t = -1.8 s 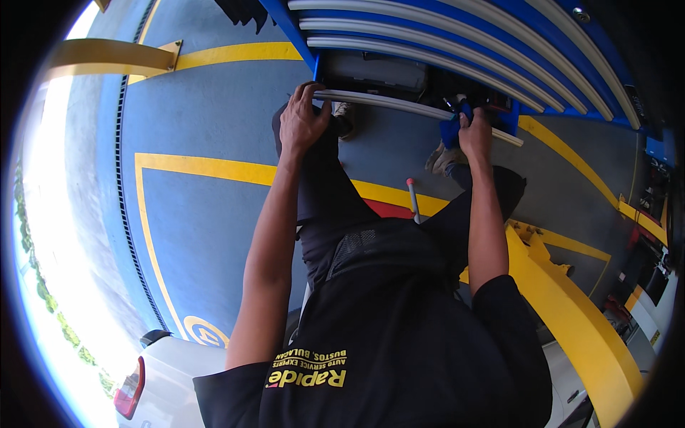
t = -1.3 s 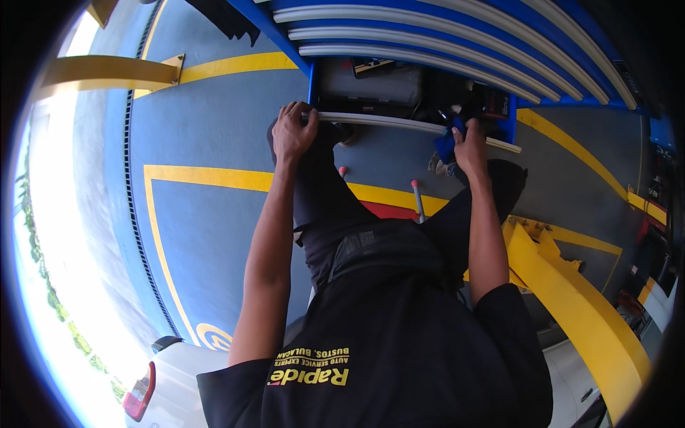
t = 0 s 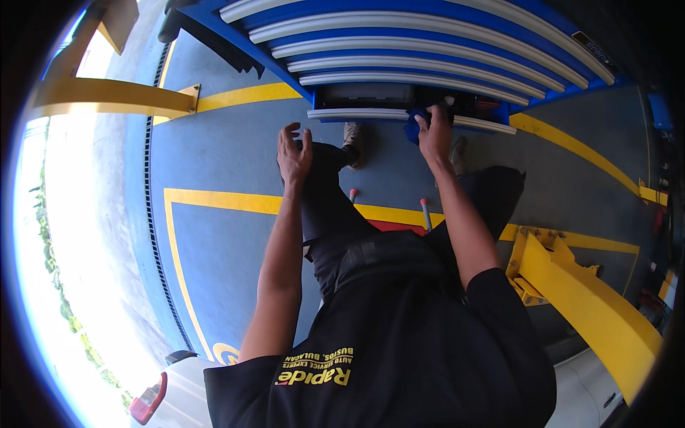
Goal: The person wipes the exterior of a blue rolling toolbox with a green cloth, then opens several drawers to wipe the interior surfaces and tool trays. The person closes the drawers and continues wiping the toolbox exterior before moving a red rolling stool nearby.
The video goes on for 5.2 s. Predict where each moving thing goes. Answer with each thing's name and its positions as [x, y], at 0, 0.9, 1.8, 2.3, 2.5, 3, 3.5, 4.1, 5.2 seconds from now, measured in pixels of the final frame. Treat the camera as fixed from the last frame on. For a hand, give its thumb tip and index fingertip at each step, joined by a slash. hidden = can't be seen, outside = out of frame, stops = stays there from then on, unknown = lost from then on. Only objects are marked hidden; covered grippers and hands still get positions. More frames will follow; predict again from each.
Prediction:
green and blue cloth: [423, 122] [408, 113] [404, 134] [358, 131] [403, 131] [387, 134] [404, 119] [456, 124] [432, 131]
blue toolbox drawer with gray tool case: [412, 113] [412, 92] stops
deep blue toolbox drawer with supplies: hidden [407, 109] [407, 125] [411, 123] [406, 122] [404, 128] [407, 122] [409, 124] [407, 128]
left hand: [308, 130]/[301, 127] [322, 135]/[316, 140] [324, 136]/[318, 141] [326, 134]/[319, 140] [324, 135]/[318, 142] [331, 131]/[324, 135] [335, 127]/[328, 132] stops
right hand: [419, 115]/[428, 110] [415, 107]/[413, 103] [404, 127]/[404, 125] [368, 124]/[366, 121] [412, 123]/[407, 115] [393, 123]/[396, 120] [390, 122]/[397, 110] [451, 128]/[454, 121] [433, 127]/[439, 125]

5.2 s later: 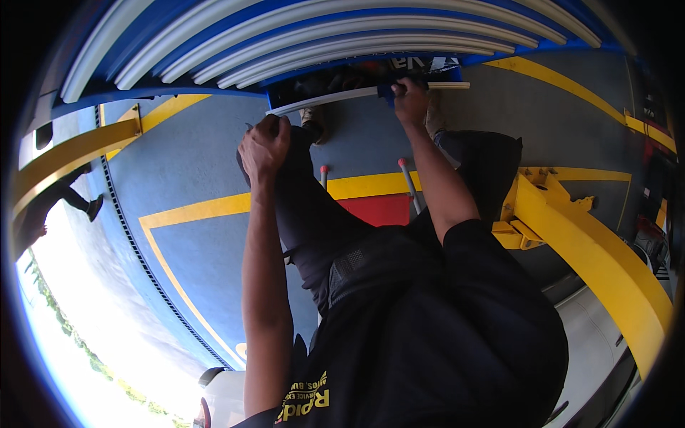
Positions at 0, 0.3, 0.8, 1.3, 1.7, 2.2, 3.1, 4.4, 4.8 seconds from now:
green and blue cloth: [398, 89] [409, 90] [348, 89] [451, 85] [360, 92] [455, 86] [289, 102] [421, 60] [361, 62]
deep blue toolbox drawer with supplies: [368, 91] [369, 89] [371, 89] [368, 91] [372, 89] [364, 92] [347, 88] [359, 71] [353, 70]
left hand: [284, 119]/[276, 125] [282, 121]/[275, 125] [283, 119]/[275, 125] [282, 121]/[277, 126] [283, 120]/[276, 125] [285, 121]/[278, 126] [278, 127]/[275, 130] [275, 130]/[274, 134] [278, 123]/[276, 129]
right hand: [399, 84]/[404, 80] [423, 91]/[424, 78] [359, 98]/[374, 82] [457, 92]/[458, 79] [379, 95]/[371, 80] [465, 94]/[462, 78] [301, 101]/[303, 95] [431, 55]/[424, 50] [369, 53]/[364, 50]

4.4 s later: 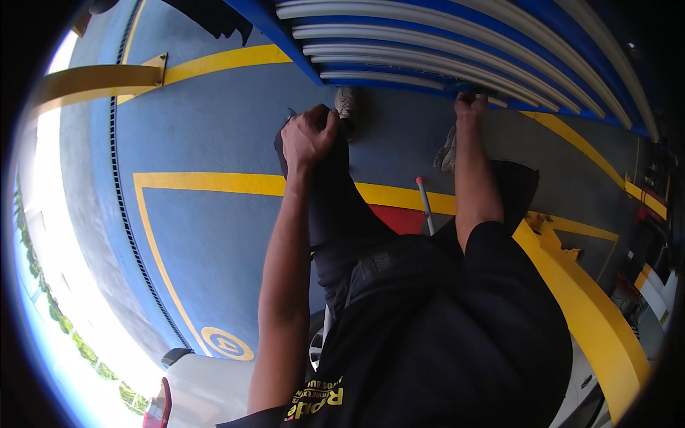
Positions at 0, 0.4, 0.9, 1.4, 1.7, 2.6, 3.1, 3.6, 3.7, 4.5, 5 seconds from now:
green and blue cloth: [467, 89] [415, 74] [451, 85] [499, 110] [509, 85] [478, 75] [530, 154] [507, 150] [494, 142] [496, 149] [496, 157]
deep blue toolbox drawer with supplies: [417, 82] [420, 80] [431, 87] stops
left hand: [336, 111]/[327, 114] [340, 105]/[331, 110] [332, 110]/[321, 118] [352, 99]/[342, 104] [349, 99]/[341, 103] [345, 99]/[339, 97] [509, 162]/[521, 144] unknown
right hand: [477, 87]/[472, 81] [426, 68]/[421, 63] [463, 79]/[458, 75] [500, 108]/[499, 104] [516, 76]/[519, 76] [476, 79]/[492, 83] [529, 161]/[533, 155] [505, 157]/[517, 153] [497, 149]/[508, 145] [495, 157]/[504, 144] [501, 156]/[510, 149]

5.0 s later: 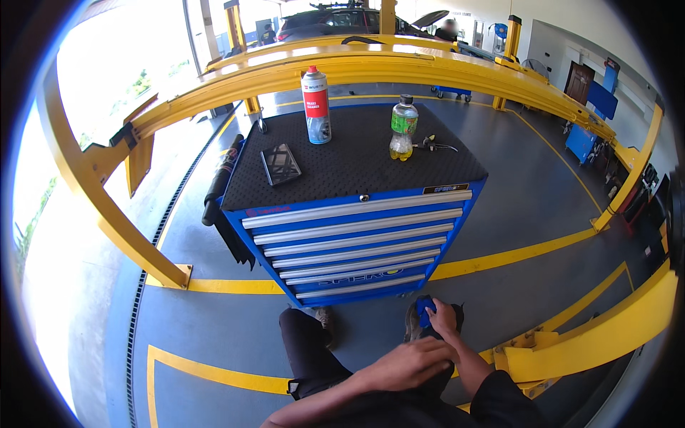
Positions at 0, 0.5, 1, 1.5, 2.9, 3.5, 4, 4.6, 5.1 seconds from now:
green and blue cloth: [425, 310] [304, 291] [235, 310] [245, 238] [240, 231] [241, 227] [238, 225] [250, 224] [264, 241]
left hand: [444, 370]/[453, 362] [305, 296]/[291, 283] [213, 314]/[223, 302] [227, 233]/[228, 233] [234, 237]/[224, 219] [234, 229]/[222, 219] [234, 224]/[231, 218] [240, 220]/[238, 213] [251, 233]/[251, 229]
right hand: [427, 307]/[433, 299] [320, 326]/[310, 305] [336, 157]/[334, 154] [339, 161]/[342, 158] [348, 159]/[351, 158] [342, 158]/[346, 159] [340, 163]/[343, 165] [342, 158]/[348, 159] [345, 154]/[352, 155]

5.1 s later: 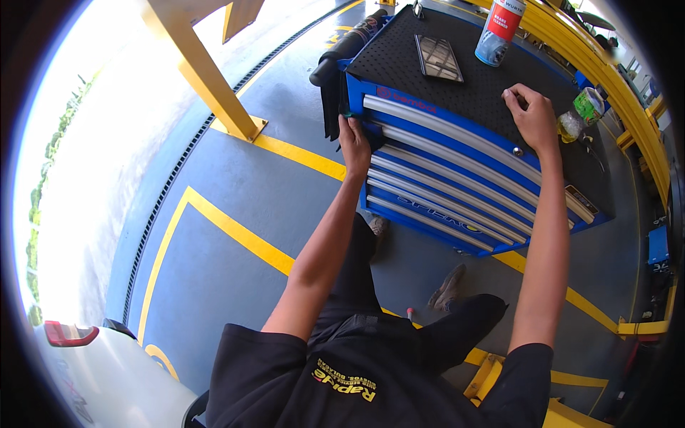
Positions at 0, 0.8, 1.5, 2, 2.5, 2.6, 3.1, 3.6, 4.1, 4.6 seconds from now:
green and blue cloth: [364, 131] [355, 181] [351, 126] [352, 95] [348, 97] [340, 96] [337, 91] [338, 93] [330, 91] [366, 98]
left hand: [353, 115]/[354, 112] [351, 172]/[346, 165] [349, 118]/[334, 103] [345, 86]/[340, 80] [326, 86]/[338, 80] [335, 86]/[340, 75] [319, 83]/[329, 70] [315, 85]/[326, 68] [304, 89]/[317, 78] [412, 106]/[366, 88]

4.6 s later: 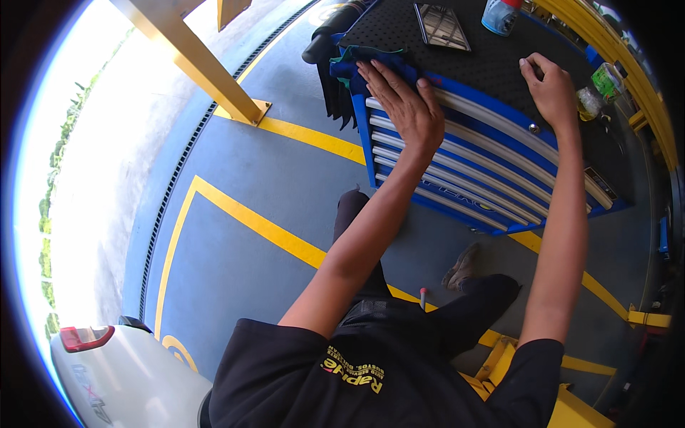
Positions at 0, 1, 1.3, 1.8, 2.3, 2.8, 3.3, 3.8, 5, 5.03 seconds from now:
green and blue cloth: [371, 70] [388, 77] [360, 70] [511, 124] [442, 94] [376, 82] [466, 152] [599, 221] [546, 147] [544, 146]
left hand: [422, 77]/[371, 59] [427, 91]/[395, 66] [399, 88]/[369, 67] [518, 159]/[522, 125] [459, 125]/[458, 92] [395, 109]/[390, 81] [430, 126]/[446, 131] [536, 138]/[547, 101] [540, 115]/[545, 98] [540, 115]/[544, 98]
right hand: [524, 60]/[530, 69] [522, 59]/[527, 67] [526, 61]/[530, 70] [524, 60]/[528, 64] [521, 58]/[527, 64] [521, 60]/[525, 66] [527, 144]/[513, 134] [581, 206]/[586, 206] [526, 146]/[548, 138] [519, 144]/[541, 134]

